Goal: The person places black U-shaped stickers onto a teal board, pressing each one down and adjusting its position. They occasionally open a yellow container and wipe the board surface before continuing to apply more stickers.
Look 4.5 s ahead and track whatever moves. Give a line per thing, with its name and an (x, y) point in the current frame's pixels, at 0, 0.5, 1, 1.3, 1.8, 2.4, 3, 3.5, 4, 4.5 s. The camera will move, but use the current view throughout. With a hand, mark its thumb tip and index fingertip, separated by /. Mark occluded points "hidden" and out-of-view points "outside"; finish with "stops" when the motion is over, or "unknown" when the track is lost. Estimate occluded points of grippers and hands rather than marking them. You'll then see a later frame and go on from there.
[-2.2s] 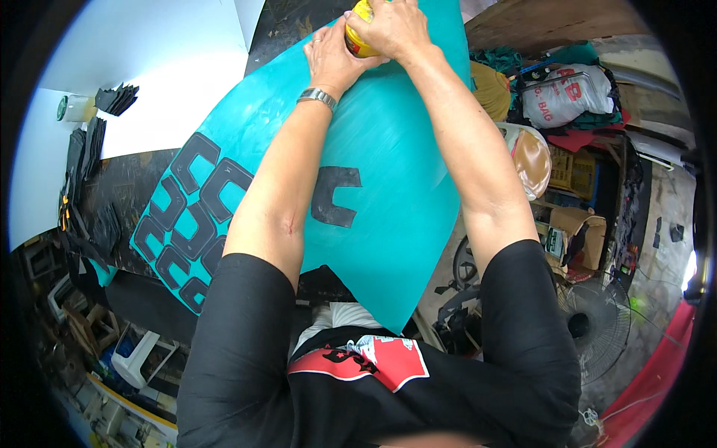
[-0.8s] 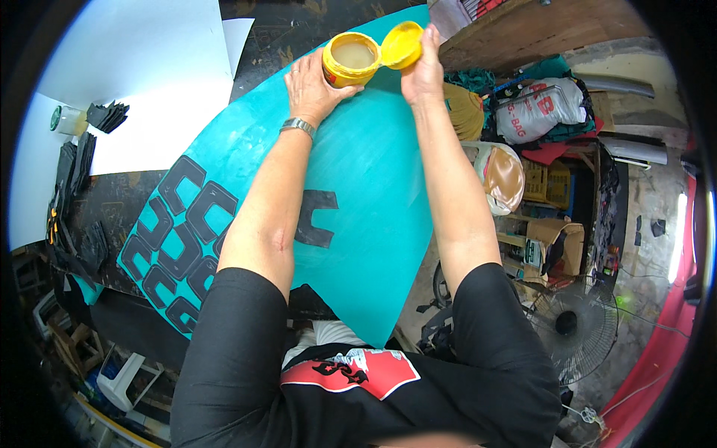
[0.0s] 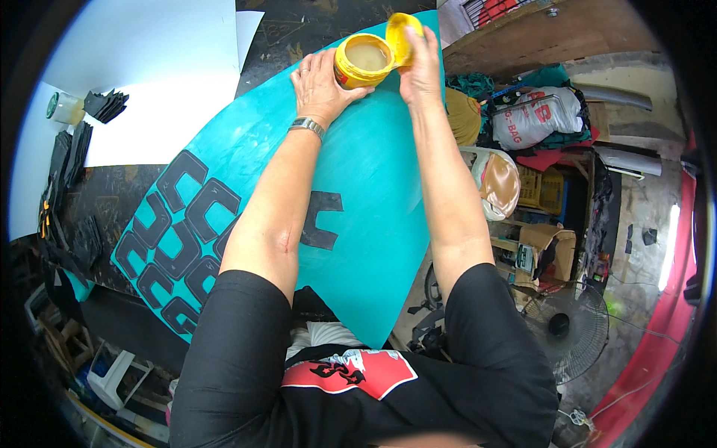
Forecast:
yellow glue container with hinged lid: (364, 62) (362, 61) (356, 60) (359, 59) (403, 131) stops
left hand: (370, 91)/(338, 51) (371, 91)/(334, 49) (373, 91)/(335, 45) (367, 86)/(333, 37) (221, 163)/(207, 147) (210, 326)/(214, 319) (225, 316)/(233, 307) (226, 312)/(235, 304) (229, 317)/(229, 306) (219, 325)/(224, 307)
right hand: (400, 33)/(413, 24) (437, 41)/(455, 40) (343, 56)/(359, 48) (366, 60)/(378, 41) (350, 160)/(336, 140) (318, 275)/(317, 255) (265, 313)/(265, 286) (256, 325)/(259, 288) (262, 322)/(250, 295) (252, 336)/(238, 309)

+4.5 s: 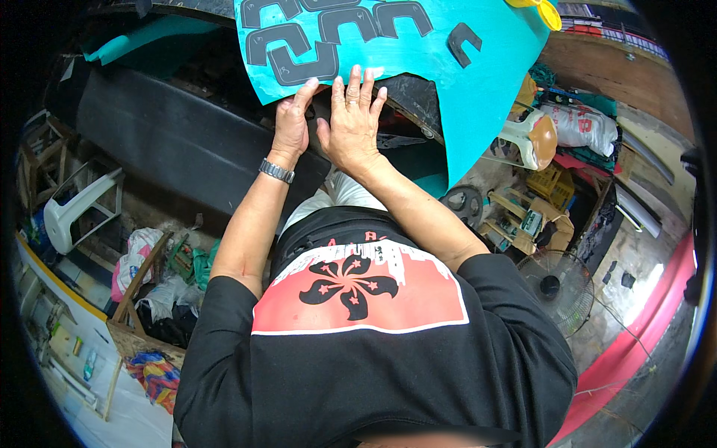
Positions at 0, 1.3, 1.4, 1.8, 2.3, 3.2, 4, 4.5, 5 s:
yellow glue container with hinged lid: (525, 3) (525, 3) (525, 3) (525, 3) (525, 3) (525, 3) outside outside outside
left hand: (308, 81)/(316, 74) (287, 80)/(296, 73) (285, 81)/(295, 76) (266, 102)/(280, 99) (259, 114)/(269, 111) (289, 63)/(293, 52) (359, 63)/(361, 57) (344, 79)/(345, 70) (348, 93)/(351, 83)
right hand: (320, 125)/(337, 78) (362, 116)/(361, 80) (343, 127)/(334, 93) (440, 97)/(436, 69) (426, 99)/(431, 80) (528, 20)/(548, 41) outside (489, 8)/outside (446, 49)/(455, 19)

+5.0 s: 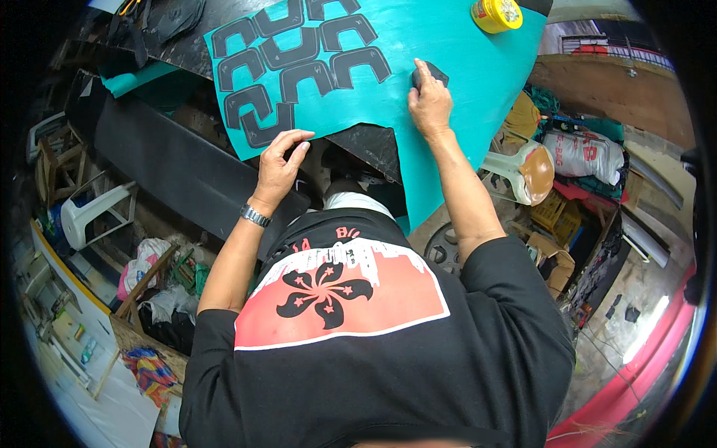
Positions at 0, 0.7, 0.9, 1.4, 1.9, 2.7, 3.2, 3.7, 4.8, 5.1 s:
black U-shaped sticker: (430, 76) (334, 109) (340, 105) (335, 135) (327, 119) (328, 121) (329, 118) (328, 119) (331, 119) (335, 119)
left hand: (306, 144)/(309, 134) (313, 129)/(325, 129) (331, 147)/(342, 139) (327, 149)/(324, 135) (309, 116)/(288, 89) (310, 120)/(290, 86) (311, 117)/(294, 84) (310, 119)/(295, 87) (313, 129)/(314, 107) (335, 154)/(328, 115)
right hand: (413, 89)/(418, 57) (351, 107)/(358, 68) (351, 117)/(378, 78) (350, 113)/(360, 79) (351, 108)/(367, 77) (352, 113)/(372, 80) stops

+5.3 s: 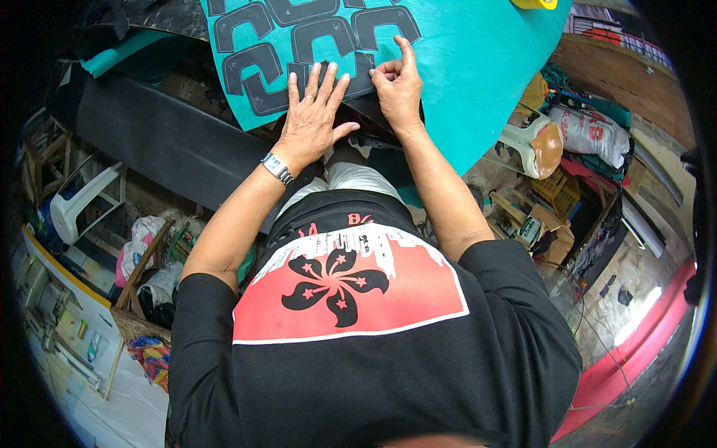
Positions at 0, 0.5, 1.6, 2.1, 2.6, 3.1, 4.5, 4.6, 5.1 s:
left hand: (356, 125)/(347, 76) (340, 97)/(337, 61) (342, 109)/(355, 87) (359, 129)/(364, 87) unknown
right hand: (371, 72)/(397, 37) (372, 74)/(400, 38) (371, 72)/(390, 35) (379, 72)/(393, 32) (385, 72)/(412, 40) (353, 76)/(366, 37) (363, 52)/(380, 19) (359, 50)/(372, 19) (365, 22)/outside

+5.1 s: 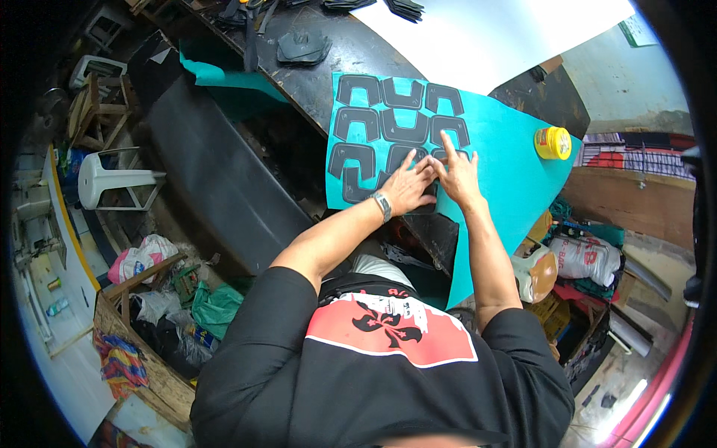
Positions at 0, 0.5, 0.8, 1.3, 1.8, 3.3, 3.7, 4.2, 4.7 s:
black U-shaped sticker: (304, 47) (304, 47) (293, 46) (372, 108) (453, 192) (450, 205) (450, 206) (463, 206) (453, 210)
left hand: (433, 202)/(438, 171) (378, 146)/(380, 130) (303, 66)/(305, 56) (288, 54)/(289, 43) (433, 196)/(433, 193) (436, 201)/(433, 179) (433, 203)/(435, 193) (449, 215)/(464, 202) (441, 216)/(439, 199)
right hand: (431, 158)/(442, 130) (310, 52)/(286, 33) (299, 54)/(292, 28) (425, 46)/(441, 30) (464, 198)/(486, 179) (463, 206)/(489, 189) (463, 206)/(489, 190) (474, 219)/(507, 188) (464, 204)/(485, 187)

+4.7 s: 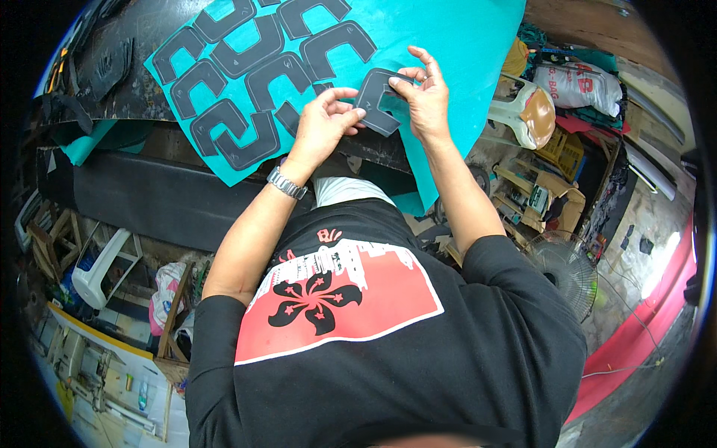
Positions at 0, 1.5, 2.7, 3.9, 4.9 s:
black U-shaped sticker: (376, 96) (370, 80) (390, 82) (369, 97) (370, 97)
left hand: (362, 112)/(353, 89) (345, 86)/(336, 52) (334, 92)/(345, 67) (349, 103)/(333, 76) (347, 94)/(329, 56)
right hand: (387, 81)/(408, 46) (393, 81)/(415, 51) (409, 73)/(398, 26) (392, 97)/(416, 57) (391, 93)/(417, 60)

